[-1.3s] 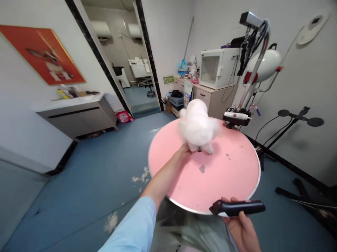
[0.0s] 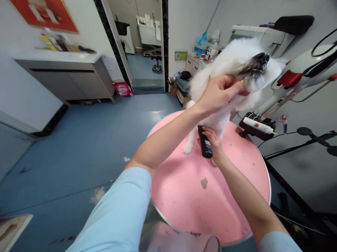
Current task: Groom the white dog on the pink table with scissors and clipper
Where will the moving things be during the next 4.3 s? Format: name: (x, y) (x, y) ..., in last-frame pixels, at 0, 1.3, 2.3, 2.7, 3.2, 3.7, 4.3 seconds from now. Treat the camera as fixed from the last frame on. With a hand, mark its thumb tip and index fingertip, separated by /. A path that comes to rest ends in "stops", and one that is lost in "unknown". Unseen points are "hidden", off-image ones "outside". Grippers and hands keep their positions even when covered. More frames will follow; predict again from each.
black and white hair clipper: (205, 141) (207, 146) (210, 149) (212, 150) (249, 139) (220, 128) (237, 154)
white dog: (224, 98) (223, 103) (227, 97) (232, 96) (209, 99) (202, 114) (196, 122)
left hand: (248, 82)/(246, 94) (253, 71)/(245, 82) (238, 66)/(229, 82) (234, 61)/(221, 80) (211, 143)/(208, 143) (213, 156)/(211, 158) (203, 174)/(195, 178)
right hand: (201, 142)/(201, 136) (205, 144)/(203, 140) (209, 145)/(205, 142) (208, 143)/(204, 140) (234, 141)/(236, 134) (216, 131)/(219, 127) (235, 149)/(233, 150)

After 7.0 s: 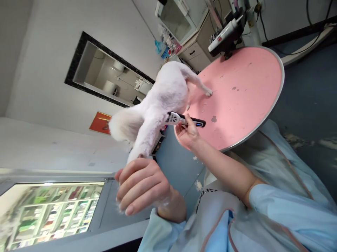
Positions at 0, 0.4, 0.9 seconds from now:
black and white hair clipper: (186, 120) (180, 124) (174, 127)
left hand: (131, 181)/(166, 173) (128, 182)/(165, 170) (137, 184)/(169, 180)
right hand: (185, 111)/(182, 118) (183, 116)/(178, 120) (176, 119)/(173, 125)

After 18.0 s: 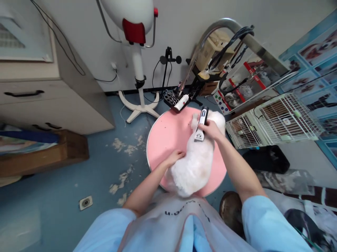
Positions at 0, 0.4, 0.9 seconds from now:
black and white hair clipper: (202, 125) (217, 127) (212, 144)
left hand: (184, 152)/(184, 156) (174, 180)/(175, 179) (188, 192)/(184, 185)
right hand: (200, 126)/(200, 125) (215, 127)/(214, 127) (210, 149)/(208, 144)

